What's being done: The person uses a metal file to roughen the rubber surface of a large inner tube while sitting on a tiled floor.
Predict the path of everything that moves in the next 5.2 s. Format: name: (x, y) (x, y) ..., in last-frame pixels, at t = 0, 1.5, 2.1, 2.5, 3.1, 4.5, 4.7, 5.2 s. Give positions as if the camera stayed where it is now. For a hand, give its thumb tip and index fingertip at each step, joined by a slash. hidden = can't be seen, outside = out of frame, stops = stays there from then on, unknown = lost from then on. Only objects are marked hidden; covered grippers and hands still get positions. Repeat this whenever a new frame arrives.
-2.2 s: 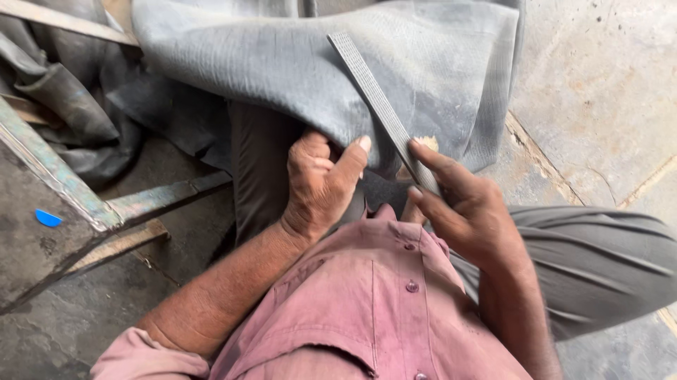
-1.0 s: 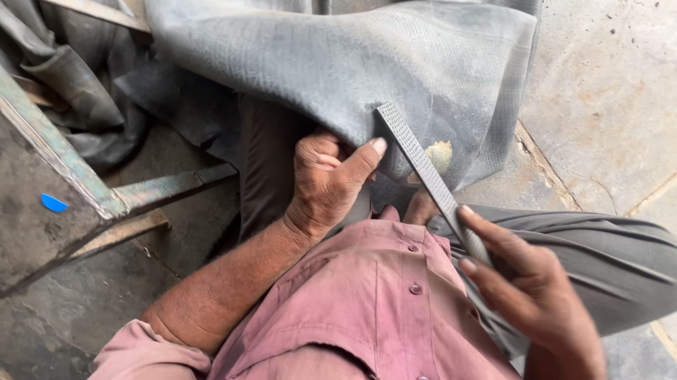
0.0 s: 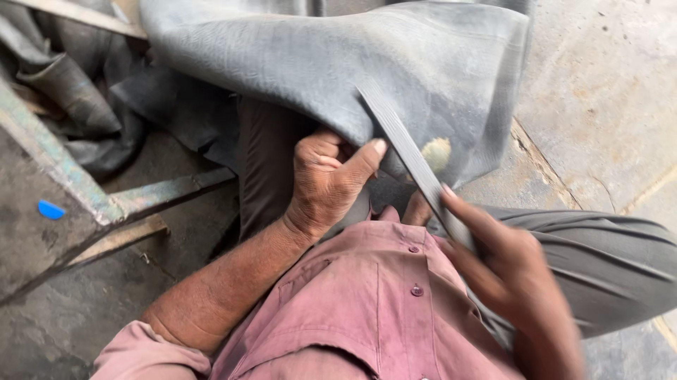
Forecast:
flat metal file: (414, 161) (390, 112) (400, 113) (386, 102) (420, 133) (419, 127) (405, 137) (403, 127)
left hand: (381, 146)/(370, 164) (384, 145)/(378, 146) (380, 148)/(376, 130) (377, 145)/(367, 135) (380, 145)/(370, 133) (376, 146)/(365, 119) (375, 145)/(368, 122) (378, 144)/(368, 143)
right hand: (450, 242)/(453, 192) (435, 211)/(441, 165) (440, 205)/(444, 157) (429, 202)/(433, 155) (449, 218)/(450, 163) (449, 210)/(448, 157) (447, 224)/(449, 176) (439, 212)/(440, 164)

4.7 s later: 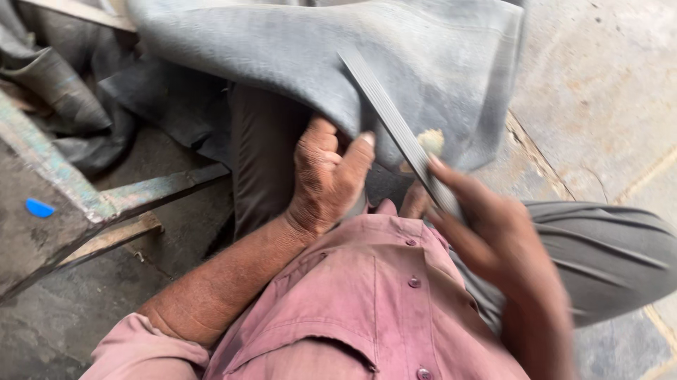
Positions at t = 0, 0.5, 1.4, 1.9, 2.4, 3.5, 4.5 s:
flat metal file: (399, 131) (397, 121) (404, 134) (396, 117) (388, 102) (398, 106) (412, 125)
left hand: (369, 139)/(361, 116) (372, 138)/(362, 137) (374, 140)/(359, 160) (373, 137)/(362, 162) (372, 137)/(363, 147) (372, 137)/(360, 114) (372, 139)/(352, 102)
right hand: (442, 218)/(443, 170) (434, 206)/(434, 157) (444, 225)/(444, 177) (432, 203)/(435, 156) (425, 190)/(431, 141) (434, 187)/(435, 138) (445, 206)/(445, 153)

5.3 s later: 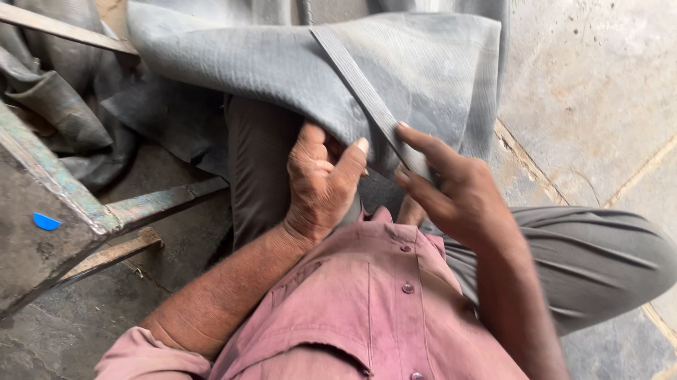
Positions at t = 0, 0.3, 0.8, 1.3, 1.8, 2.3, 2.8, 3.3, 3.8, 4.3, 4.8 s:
flat metal file: (372, 103) (402, 163) (398, 153) (387, 144) (382, 135) (376, 122) (370, 106) (367, 103) (368, 102) (375, 109) (385, 112)
left hand: (364, 146)/(351, 117) (365, 148)/(357, 123) (366, 148)/(356, 129) (368, 147)/(358, 143) (367, 145)/(359, 143) (368, 143)/(361, 147) (369, 144)/(361, 144) (366, 145)/(361, 140) (368, 145)/(361, 140) (368, 144)/(361, 143) (367, 144)/(357, 148)
right hand: (406, 181)/(411, 134) (438, 234)/(435, 179) (433, 222)/(431, 171) (422, 222)/(422, 169) (425, 216)/(425, 168) (416, 208)/(416, 157) (408, 187)/(407, 135) (426, 205)/(426, 156) (418, 188)/(418, 141) (419, 195)/(418, 149) (423, 196)/(426, 150)

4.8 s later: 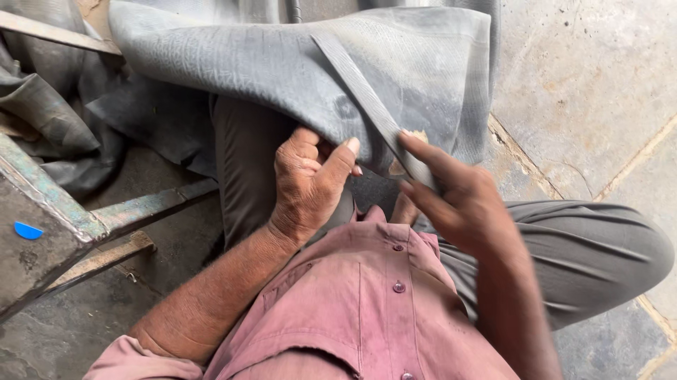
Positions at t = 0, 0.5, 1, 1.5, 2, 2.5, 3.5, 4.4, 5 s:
flat metal file: (374, 110) (378, 119) (390, 130) (396, 142) (400, 142) (404, 143) (408, 160) (399, 142) (401, 159)
left hand: (356, 143)/(347, 147) (356, 143)/(351, 149) (357, 145)/(353, 146) (357, 145)/(348, 136) (356, 144)/(350, 133) (356, 143)/(345, 133) (355, 145)/(345, 125) (357, 143)/(346, 136) (356, 142)/(348, 136)
right hand: (415, 194)/(417, 148) (422, 203)/(420, 156) (422, 208)/(422, 157) (431, 220)/(429, 169) (430, 220)/(426, 169) (432, 219)/(429, 169) (437, 230)/(434, 174) (424, 215)/(421, 162) (430, 226)/(428, 176)

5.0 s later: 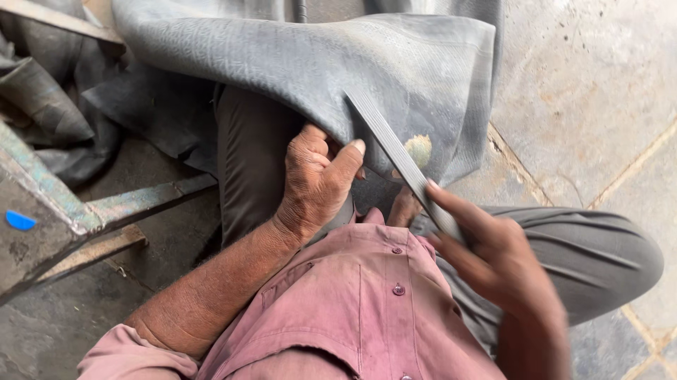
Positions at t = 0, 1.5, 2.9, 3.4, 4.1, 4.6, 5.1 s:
flat metal file: (404, 164) (382, 129) (534, 100) (481, 93) (495, 52) (406, 101) (399, 106)
large gray deflated inner tube: (332, 70) (332, 70) (370, 16) (361, 17) (345, 28) (345, 31) (355, 43)
left hand: (361, 145)/(353, 138) (361, 144)/(348, 166) (364, 73)/(350, 71) (359, 79)/(327, 73) (374, 102)/(349, 103) (365, 106)/(361, 123) (366, 121)/(363, 118)
right hand: (430, 232)/(430, 182) (407, 207)/(414, 158) (513, 178)/(522, 141) (477, 166)/(487, 136) (483, 159)/(510, 110) (414, 155)/(435, 119) (411, 171)/(427, 127)

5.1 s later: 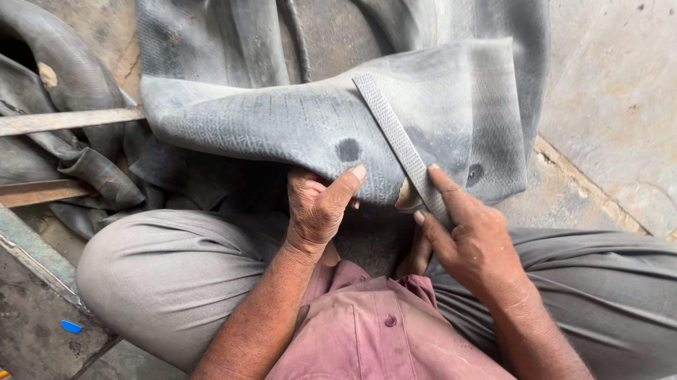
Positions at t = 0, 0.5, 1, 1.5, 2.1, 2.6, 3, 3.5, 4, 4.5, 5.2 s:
flat metal file: (402, 147) (405, 139) (401, 132) (402, 131) (405, 128) (407, 126) (407, 128) (409, 125) (416, 115) (416, 100) (471, 70)
large gray deflated inner tube: (338, 95) (344, 101) (342, 88) (338, 82) (339, 78) (339, 77) (339, 78) (340, 76) (341, 80) (359, 77) (347, 67)
left hand: (361, 174)/(358, 170) (366, 191)/(366, 186) (362, 169)/(360, 189) (369, 168)/(370, 185) (376, 167)/(378, 176) (379, 165)/(381, 171) (379, 166)/(382, 168) (381, 167)/(384, 169) (363, 190)/(329, 198) (345, 177)/(323, 167) (309, 133)/(321, 79)
right hand: (421, 217)/(436, 166) (422, 213)/(441, 160) (412, 203)/(435, 151) (412, 200)/(435, 152) (413, 196)/(437, 150) (413, 194)/(438, 147) (413, 195)/(437, 149) (415, 195)/(439, 148) (424, 182)/(445, 141) (424, 184)/(443, 141) (442, 182)/(469, 126)

